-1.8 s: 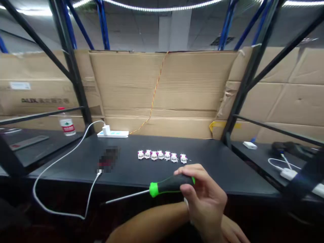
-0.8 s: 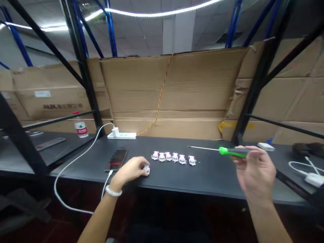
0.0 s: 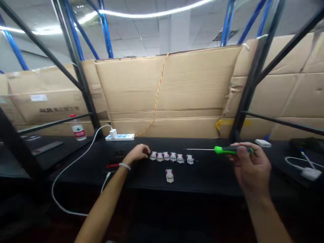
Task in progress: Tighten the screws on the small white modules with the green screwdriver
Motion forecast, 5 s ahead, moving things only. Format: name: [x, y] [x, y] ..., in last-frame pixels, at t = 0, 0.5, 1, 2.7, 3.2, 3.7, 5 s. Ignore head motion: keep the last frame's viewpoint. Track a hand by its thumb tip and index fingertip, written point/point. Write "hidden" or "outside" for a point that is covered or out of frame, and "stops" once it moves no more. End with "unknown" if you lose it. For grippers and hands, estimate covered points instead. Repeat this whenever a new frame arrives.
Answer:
left hand: [147, 157]/[150, 154] [149, 159]/[151, 157] [144, 161]/[146, 160] [137, 167]/[141, 170] [137, 166]/[140, 169] [136, 167]/[141, 167] [169, 175]/[171, 179]
right hand: [239, 147]/[240, 145] [239, 147]/[240, 145] [237, 147]/[239, 145] [232, 146]/[236, 145] [231, 146]/[235, 145] [233, 145]/[237, 145] [235, 146]/[238, 145]

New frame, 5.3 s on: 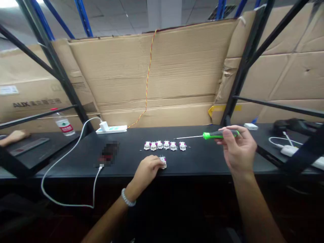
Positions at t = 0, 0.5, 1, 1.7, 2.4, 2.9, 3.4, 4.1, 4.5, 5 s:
left hand: [161, 164]/[165, 169] [163, 165]/[166, 168] [164, 164]/[165, 165] [162, 163]/[164, 165] [163, 162]/[163, 164] [162, 162]/[163, 165] [163, 163]/[163, 164] [159, 162]/[165, 161] [163, 161]/[167, 164] [159, 161]/[163, 162]
right hand: [224, 129]/[226, 129] [223, 129]/[227, 129] [223, 129]/[227, 129] [224, 129]/[227, 128] [224, 129]/[228, 129] [224, 129]/[228, 129] [221, 129]/[224, 129] [216, 131]/[219, 129] stops

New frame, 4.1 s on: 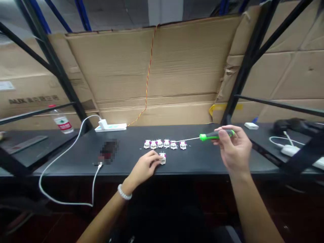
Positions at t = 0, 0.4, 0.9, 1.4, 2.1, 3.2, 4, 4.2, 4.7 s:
left hand: [160, 161]/[165, 160] [164, 160]/[167, 163] [159, 159]/[164, 161] [160, 163]/[162, 165] [159, 162]/[162, 166] [158, 162]/[161, 166] [157, 161]/[161, 163] [159, 159]/[163, 163] [159, 159]/[165, 163]

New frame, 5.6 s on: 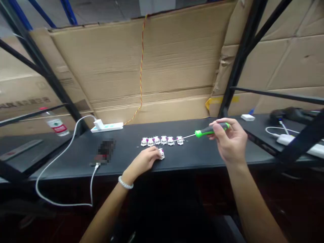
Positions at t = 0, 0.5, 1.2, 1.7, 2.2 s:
green and black screwdriver: [198, 134] [198, 134] [184, 134] [147, 138] [152, 147]
left hand: [159, 156]/[162, 160] [158, 156]/[163, 158] [161, 154]/[161, 141] [144, 136]/[152, 139] [154, 152]/[155, 150]
right hand: [212, 125]/[216, 123] [212, 125]/[215, 123] [197, 128]/[200, 127] [158, 150]/[161, 146] [162, 159]/[158, 161]

